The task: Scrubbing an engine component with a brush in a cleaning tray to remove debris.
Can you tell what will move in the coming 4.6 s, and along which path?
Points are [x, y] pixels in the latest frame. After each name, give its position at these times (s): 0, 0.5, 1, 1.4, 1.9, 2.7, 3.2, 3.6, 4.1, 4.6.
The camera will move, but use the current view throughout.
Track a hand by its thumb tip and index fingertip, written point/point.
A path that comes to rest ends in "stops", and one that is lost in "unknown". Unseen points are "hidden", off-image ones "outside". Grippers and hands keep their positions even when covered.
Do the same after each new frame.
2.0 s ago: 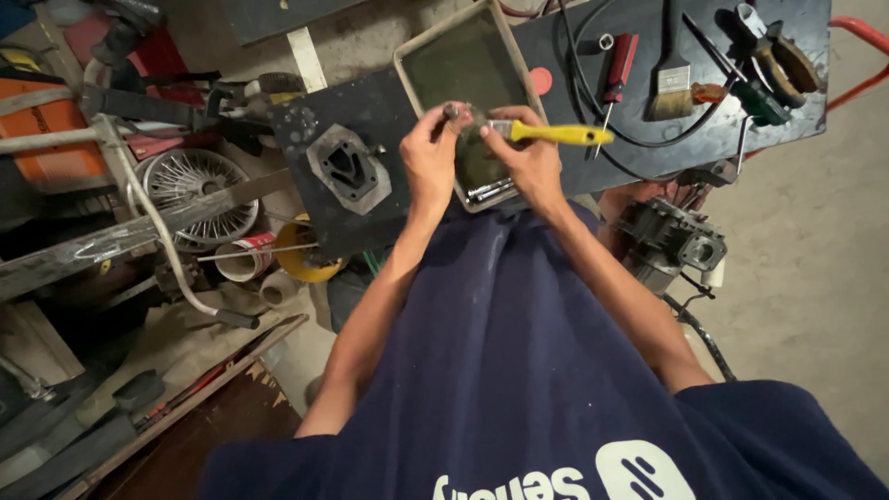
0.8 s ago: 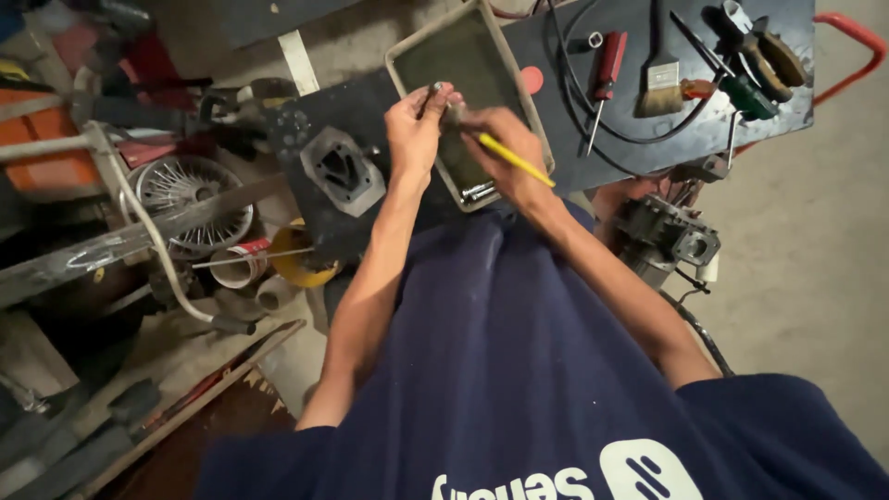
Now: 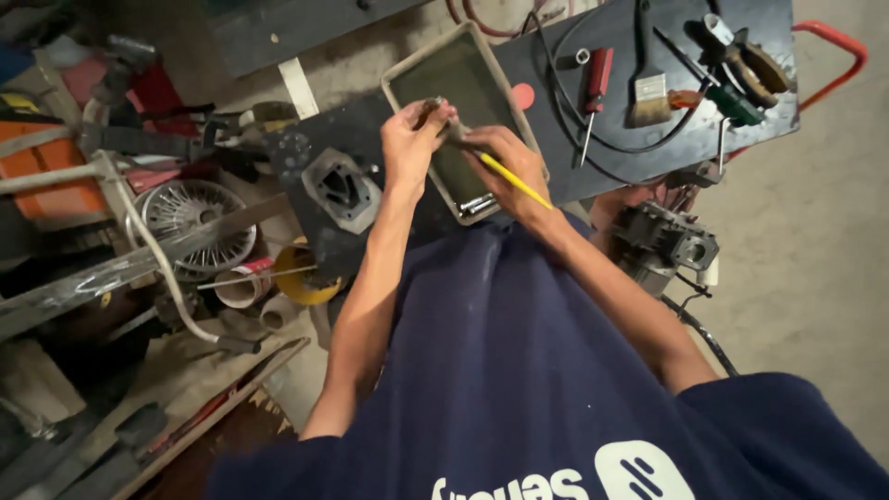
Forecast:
yellow-handled brush: [500, 168] [508, 160] [522, 160] [507, 143] [526, 136] [505, 162] [534, 159] [559, 156] [569, 153] [580, 173]
long steel bolt: [446, 115] [443, 124] [443, 126] [453, 126] [456, 137] [448, 113] [419, 99] outside hidden hidden
left hand: [444, 105]/[445, 103] [442, 105]/[435, 106] [430, 101]/[426, 101] [440, 103]/[446, 101] [448, 106]/[445, 102] [442, 91]/[414, 91] [389, 72]/[373, 85] outside outside [446, 171]/[443, 164]
right hand: [468, 156]/[468, 142] [472, 155]/[473, 141] [489, 158]/[490, 145] [462, 159]/[467, 153] [478, 158]/[486, 149] [479, 162]/[472, 150] [501, 154]/[501, 144] [517, 147]/[519, 135] [527, 142]/[530, 134] [533, 166]/[542, 156]

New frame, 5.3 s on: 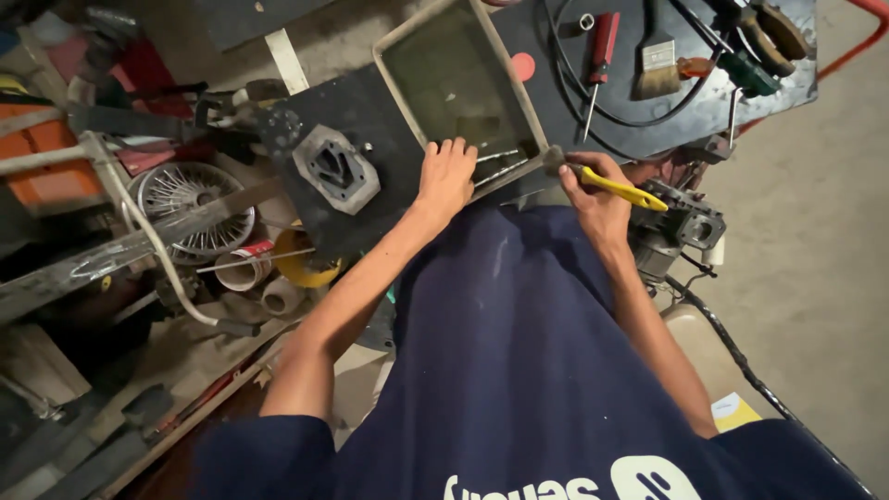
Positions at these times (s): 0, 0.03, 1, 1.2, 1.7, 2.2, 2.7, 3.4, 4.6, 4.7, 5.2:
yellow-handled brush: [606, 183] [606, 184] [595, 165] [614, 167] [594, 161] [582, 156] [576, 154] [563, 157] [512, 147] stops
long steel bolt: [495, 156] [495, 156] [507, 156] [512, 156] [472, 127] [470, 116] [487, 111] [478, 98] [464, 87] [461, 88] [457, 90]
left hand: [465, 180]/[469, 155] [464, 178]/[469, 155] [497, 160]/[503, 144] [502, 160]/[503, 156] [488, 131]/[473, 104] [483, 123]/[475, 94] [500, 114]/[492, 96] [471, 79]/[476, 85] [455, 82]/[470, 83] stops
right hand: [559, 170]/[568, 158] [560, 170]/[569, 158] [553, 155]/[561, 144] [571, 151]/[582, 141] [554, 145]/[562, 136] [540, 143]/[550, 131] [537, 141]/[539, 133] [527, 144]/[532, 137] [481, 132]/[478, 120] [478, 126]/[478, 117] [475, 128]/[475, 121]

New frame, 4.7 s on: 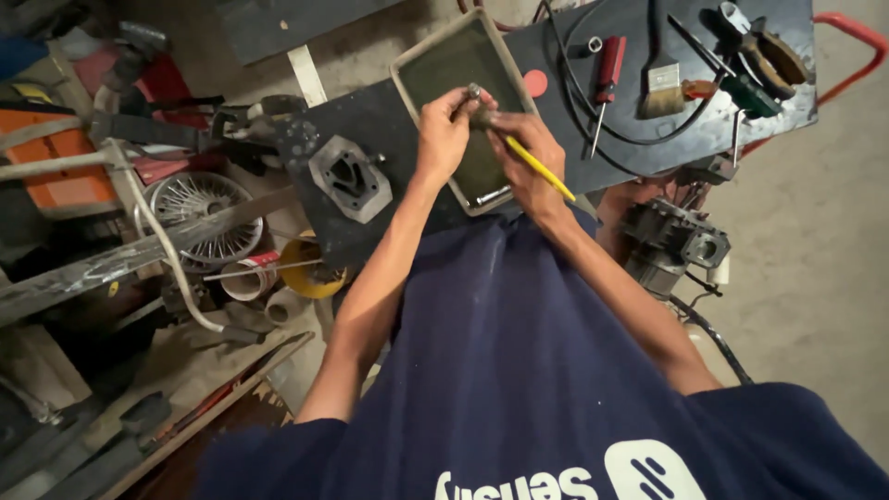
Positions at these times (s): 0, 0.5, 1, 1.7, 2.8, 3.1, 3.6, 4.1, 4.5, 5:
yellow-handled brush: [525, 156] [519, 153] [518, 149] [550, 137] [532, 140] [535, 134] [539, 119] [545, 115] [548, 123] [530, 126]
left hand: [472, 97]/[486, 97] [469, 98]/[480, 96] [469, 91]/[479, 88] [454, 88]/[466, 87] [467, 91]/[464, 88] [468, 83]/[464, 86] [465, 89]/[472, 87] [465, 87]/[473, 89] [458, 78]/[467, 85] [451, 72]/[469, 77]
right hand: [493, 134]/[493, 125] [489, 136]/[490, 130] [489, 137]/[489, 129] [512, 118]/[517, 118] [492, 119]/[504, 122] [498, 112]/[509, 117] [497, 108]/[509, 113] [499, 114]/[508, 114] [500, 134]/[497, 118] [487, 132]/[491, 123]

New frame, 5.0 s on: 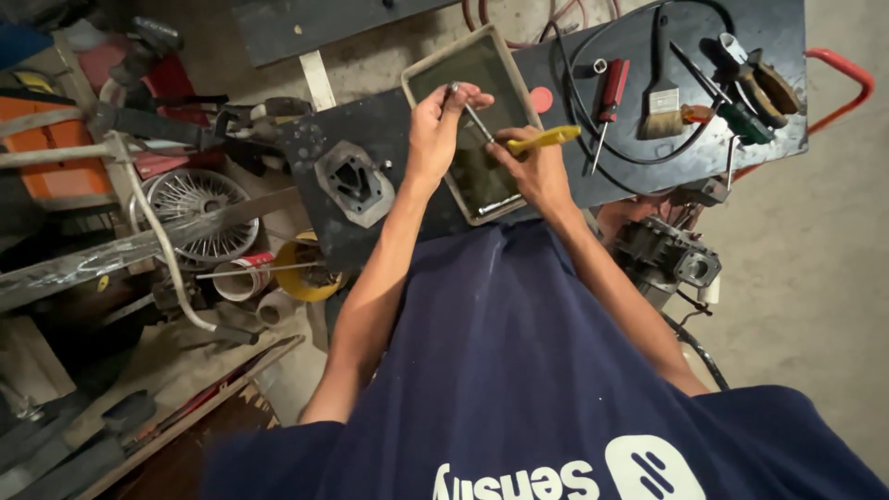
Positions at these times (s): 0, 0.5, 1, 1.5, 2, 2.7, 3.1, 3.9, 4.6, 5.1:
yellow-handled brush: [533, 142] [528, 161] [517, 167] [532, 169] [526, 154] [579, 156] [586, 146] [615, 190] [624, 197] [624, 192]
long steel bolt: [474, 115] [458, 107] [470, 107] [472, 110] [474, 109] outside hidden hidden hidden hidden
long steel bolt: [500, 204] [500, 204] [500, 204] [500, 204] [500, 204] [500, 204] [500, 204] [500, 204] [514, 165] [503, 133]
left hand: [462, 87]/[478, 92] [455, 85]/[467, 95] [475, 85]/[479, 92] [481, 88]/[479, 92] [479, 88]/[465, 97] outside outside [507, 190]/[507, 164] [503, 175]/[500, 164] [507, 137]/[508, 125]
right hand: [492, 145]/[496, 137] [496, 148]/[497, 131] [492, 156]/[492, 140] [504, 155]/[509, 145] [496, 146]/[500, 135] [545, 139]/[551, 131] [553, 128]/[557, 122] [578, 163]/[588, 155] [588, 171]/[597, 162] [588, 167]/[595, 157]

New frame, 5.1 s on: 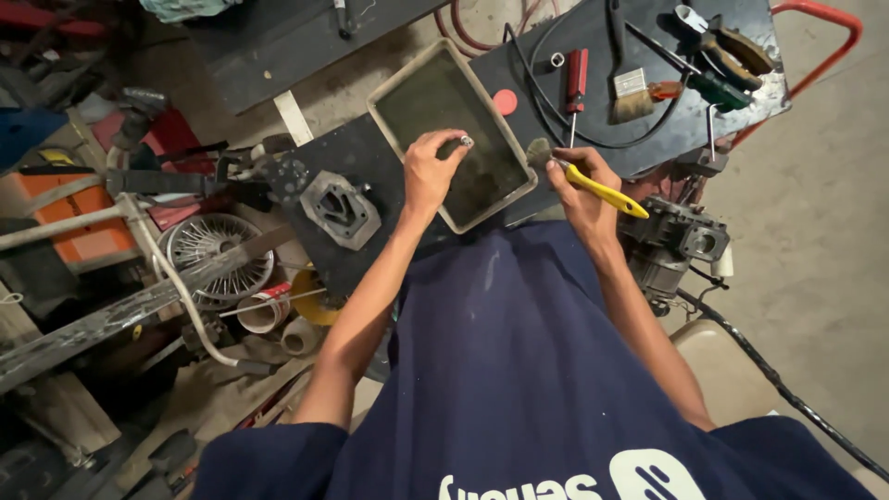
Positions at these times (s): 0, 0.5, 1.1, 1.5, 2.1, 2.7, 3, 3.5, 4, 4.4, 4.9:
yellow-handled brush: [588, 183] [563, 174] [516, 148] [509, 139] [510, 139] [532, 141] [528, 141] [525, 139] [506, 140] [505, 138] [496, 148]
long steel bolt: [465, 143] [457, 131] [433, 124] [431, 116] [431, 119] [441, 137] [442, 131] [437, 119] [438, 112] [436, 118] [436, 128]
left hand: [470, 146]/[467, 135] [458, 128]/[455, 117] [438, 117]/[441, 115] [436, 111]/[438, 112] [435, 116]/[434, 114] [432, 113]/[414, 105] [424, 114]/[418, 93] [445, 106]/[431, 101] [442, 104]/[421, 105] [433, 100]/[413, 101] [436, 108]/[415, 107]
right hand: [548, 164]/[555, 153] [525, 162]/[530, 149] [470, 142]/[479, 138] [467, 134]/[475, 130] [459, 136]/[469, 133] [487, 131]/[496, 127] [485, 133]/[492, 135] [481, 129]/[490, 124] [456, 130]/[466, 126] [463, 132]/[472, 129] [455, 146]/[456, 138]

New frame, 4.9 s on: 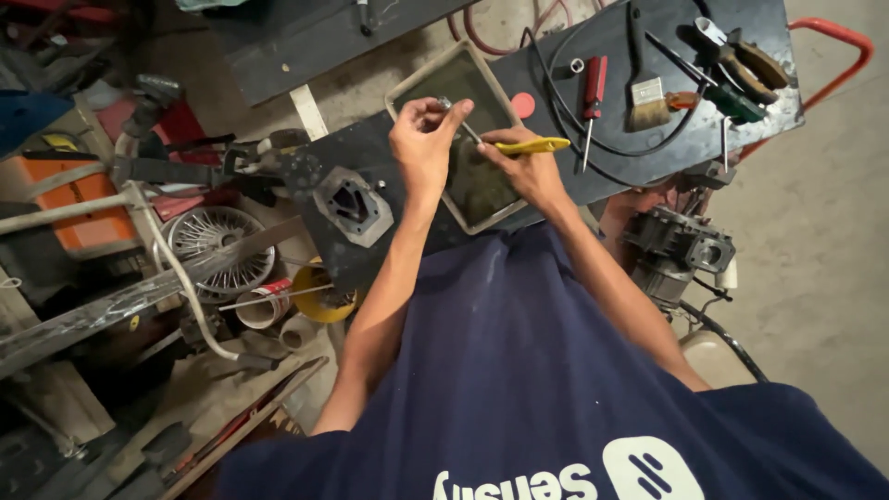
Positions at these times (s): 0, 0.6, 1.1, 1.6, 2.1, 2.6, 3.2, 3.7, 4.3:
yellow-handled brush: [521, 147] [555, 132] [527, 158] [525, 158] [542, 147] [538, 140] [539, 141] [551, 135] [534, 149]
left hand: [465, 103]/[442, 102] [460, 104]/[446, 104] [458, 96]/[449, 111] [457, 89]/[438, 116] [469, 92]/[441, 121] [459, 94]/[438, 115] [454, 101]/[445, 109] [457, 117]/[450, 115] [450, 114]/[445, 114]
right hand: [480, 143]/[481, 135] [508, 134]/[514, 120] [498, 153]/[498, 140] [502, 159]/[500, 147] [506, 142]/[506, 128] [509, 133]/[511, 129] [487, 143]/[489, 130] [506, 132]/[506, 120] [488, 142]/[492, 135]

